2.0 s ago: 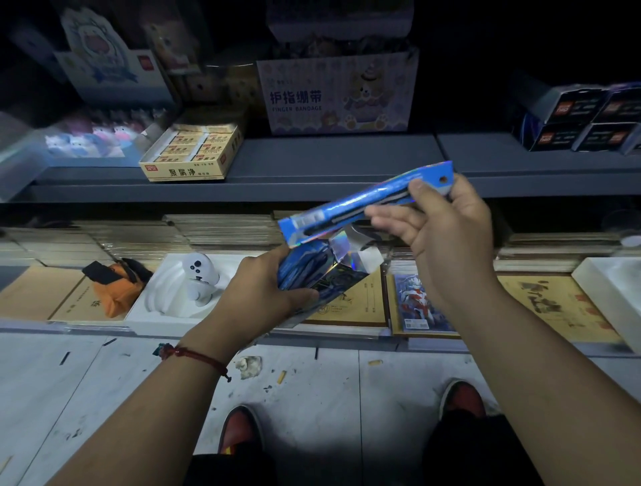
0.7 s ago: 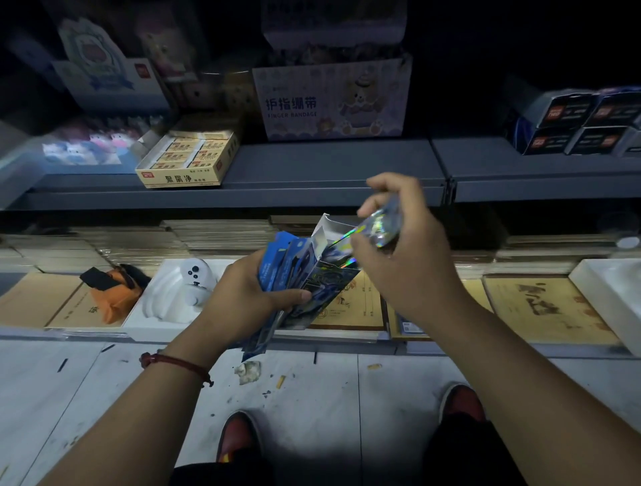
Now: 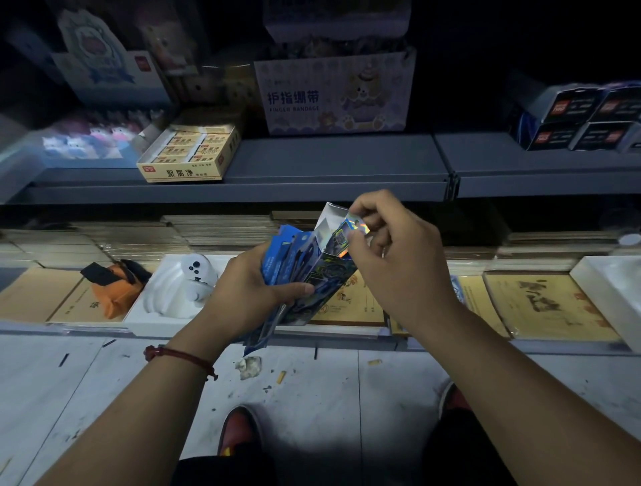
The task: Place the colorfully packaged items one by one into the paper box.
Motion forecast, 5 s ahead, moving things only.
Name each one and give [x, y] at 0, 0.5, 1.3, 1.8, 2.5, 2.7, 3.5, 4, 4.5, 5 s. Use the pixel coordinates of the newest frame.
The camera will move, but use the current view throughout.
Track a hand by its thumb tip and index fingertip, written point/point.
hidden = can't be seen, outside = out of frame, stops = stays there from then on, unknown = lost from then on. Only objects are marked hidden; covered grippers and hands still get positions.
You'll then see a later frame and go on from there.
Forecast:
narrow dark printed paper box: [322, 273] [326, 275] [336, 282] [334, 283] [330, 296] [328, 287] [333, 286] [321, 273] [319, 271] [315, 270]
bunch of blue pen packets: [282, 273] [287, 274] [305, 270] [301, 274] [302, 274] [300, 272] [294, 271] [276, 278] [274, 276] [271, 273]
blue holographic pen packet: hidden hidden hidden hidden [322, 270] [324, 264] [329, 244] [419, 210] [398, 223] [391, 219]
left hand: [313, 286]/[300, 261] [314, 289]/[303, 262] [320, 295]/[311, 255] [322, 294]/[314, 258] [325, 298]/[319, 268] [326, 294]/[315, 269] [322, 293]/[311, 269] [308, 287]/[291, 278] [307, 282]/[288, 276] [303, 279]/[285, 272]
right hand: [355, 229]/[353, 218] [345, 243]/[337, 245] [349, 266]/[345, 265] [353, 240]/[352, 246] [329, 251]/[327, 254] [339, 235]/[336, 239] [335, 225]/[342, 214] [433, 193]/[441, 161] [429, 198]/[443, 147] [398, 213]/[423, 201]

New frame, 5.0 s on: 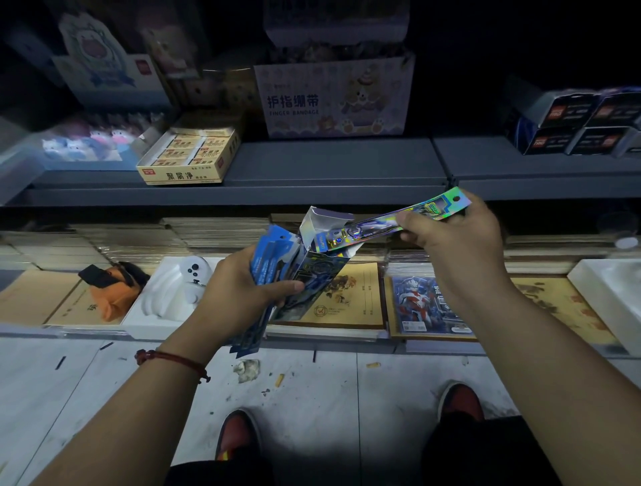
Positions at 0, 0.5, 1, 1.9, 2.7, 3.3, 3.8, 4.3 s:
narrow dark printed paper box: [314, 273] [317, 271] [323, 270] [333, 282] [332, 276] [325, 274] [315, 307] [336, 287]
bunch of blue pen packets: [270, 276] [275, 276] [279, 275] [300, 271] [293, 269] [285, 274] [291, 280] [307, 274]
blue holographic pen packet: [391, 222] [414, 205] [363, 236] hidden hidden hidden hidden hidden
left hand: [303, 281]/[284, 275] [308, 284]/[289, 273] [311, 287]/[294, 273] [318, 295]/[315, 267] [317, 289]/[308, 267] [317, 286]/[297, 281] [323, 292]/[311, 272] [335, 292]/[321, 269]
right hand: [397, 216]/[422, 204] [417, 199]/[422, 203] [357, 237]/[372, 251] [347, 262]/[343, 270] [354, 251]/[351, 257] [367, 239]/[353, 234] [323, 267]/[310, 247] [342, 234]/[340, 241]

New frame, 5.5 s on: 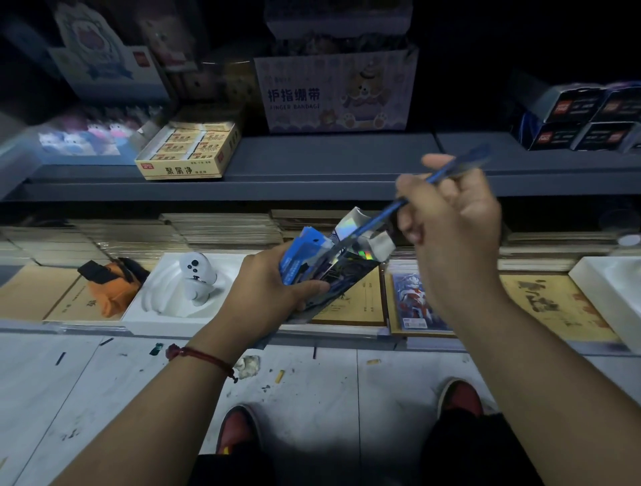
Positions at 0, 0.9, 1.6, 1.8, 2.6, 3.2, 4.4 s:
narrow dark printed paper box: [343, 272] [334, 266] [313, 251] [311, 246] [339, 254] [338, 259] [320, 310]
bunch of blue pen packets: [302, 263] [290, 264] [269, 253] [266, 249] [292, 256] [296, 261] [287, 276]
blue holographic pen packet: [396, 205] [409, 223] [363, 218] [355, 207] [359, 228] hidden hidden
left hand: [332, 282]/[318, 265] [322, 277]/[306, 270] [306, 269]/[287, 256] [300, 263]/[283, 250] [322, 273]/[307, 259] [324, 273]/[307, 253] [317, 281]/[309, 280]
right hand: [401, 182]/[418, 165] [442, 213]/[451, 161] [366, 210]/[372, 181] [386, 185]/[380, 190] [371, 214]/[373, 227] [363, 248]/[353, 255] [320, 243]/[305, 227]

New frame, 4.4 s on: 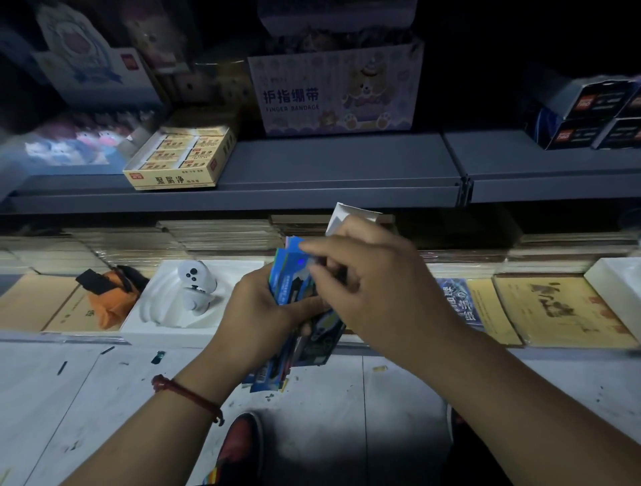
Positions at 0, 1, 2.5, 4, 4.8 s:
narrow dark printed paper box: [322, 331] [338, 305] [326, 272] [329, 274] [335, 279]
bunch of blue pen packets: [286, 294] [291, 291] [274, 280] [282, 274] [292, 276]
blue holographic pen packet: [297, 276] [315, 255] [434, 199] [349, 246] hidden
left hand: [319, 298]/[310, 298] [333, 304]/[317, 288] [313, 293]/[299, 282] [317, 294]/[303, 271] [322, 295]/[309, 272]
right hand: [321, 260]/[304, 242] [353, 210]/[363, 216] [433, 191]/[438, 150] [354, 242]/[356, 249] [357, 257]/[348, 262]

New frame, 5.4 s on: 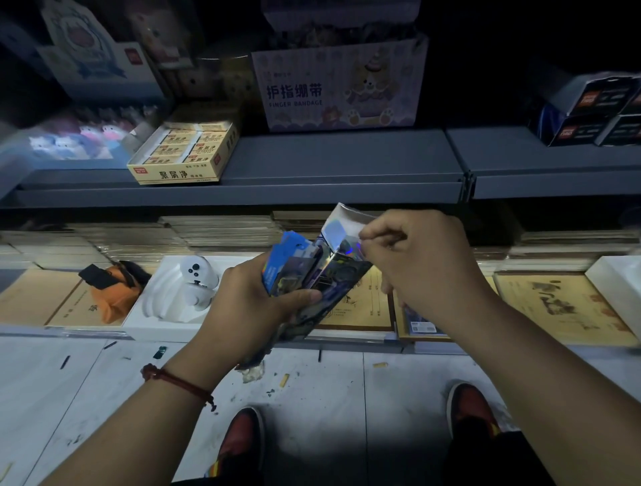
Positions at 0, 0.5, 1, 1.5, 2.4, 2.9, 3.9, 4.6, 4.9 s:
narrow dark printed paper box: [330, 276] [320, 327] [330, 310] [335, 310] [318, 266] [328, 266] [341, 276] [346, 281] [348, 279]
bunch of blue pen packets: [288, 274] [292, 284] [289, 279] [293, 277] [268, 275] [277, 274] [298, 273] [308, 280] [311, 283]
blue holographic pen packet: hidden [301, 278] [308, 273] [321, 253] [446, 171] [416, 189] [363, 245] hidden hidden
left hand: [319, 290]/[306, 275] [322, 293]/[314, 288] [331, 290]/[312, 281] [334, 297]/[316, 282] [309, 279]/[285, 275] [317, 282]/[293, 279] [326, 294]/[317, 276] [332, 300]/[327, 274] [329, 302]/[327, 272]
right hand: [370, 241]/[360, 243] [320, 265]/[301, 252] [327, 240]/[330, 245] [330, 237]/[338, 214] [462, 157]/[459, 162] [426, 172]/[426, 178] [368, 251]/[363, 267] [363, 268]/[342, 280] [366, 297]/[340, 278]

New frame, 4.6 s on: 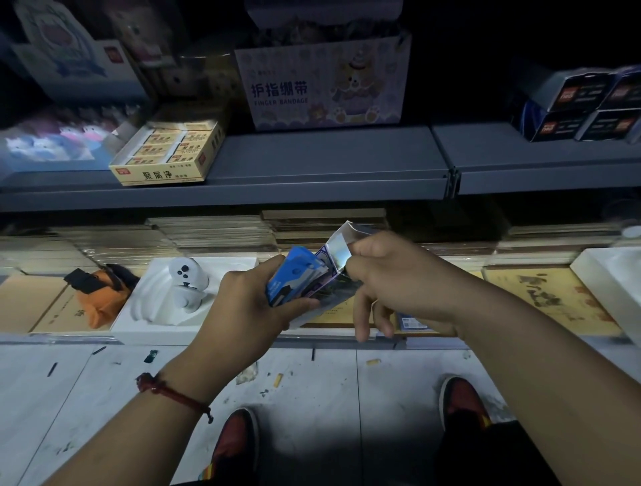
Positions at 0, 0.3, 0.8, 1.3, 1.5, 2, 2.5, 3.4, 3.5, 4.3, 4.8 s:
narrow dark printed paper box: [334, 279] [335, 277] [325, 271] [316, 267] [318, 266] [334, 274] [323, 271] [305, 266] [305, 258] [306, 273] [317, 283]
bunch of blue pen packets: [295, 279] [299, 282] [286, 271] [259, 286] [260, 288] [243, 282] [238, 277] [265, 260] [268, 257] [276, 257] [291, 274]
left hand: [320, 298]/[314, 272] [318, 301]/[315, 271] [315, 291]/[302, 278] [306, 277]/[282, 288] [306, 272]/[283, 286] [284, 242]/[265, 272] [275, 236]/[268, 247] [315, 267]/[287, 206] [312, 268]/[287, 208] [318, 269]/[297, 213] [328, 282]/[317, 234]
right hand: [351, 266]/[329, 278] [353, 294]/[328, 276] [340, 266]/[325, 269] [336, 234]/[343, 211] [321, 250]/[353, 188] [322, 278]/[329, 245] [313, 281]/[317, 249] [322, 229]/[342, 199] [332, 216]/[351, 192] [307, 243]/[306, 252] [302, 264]/[314, 262]

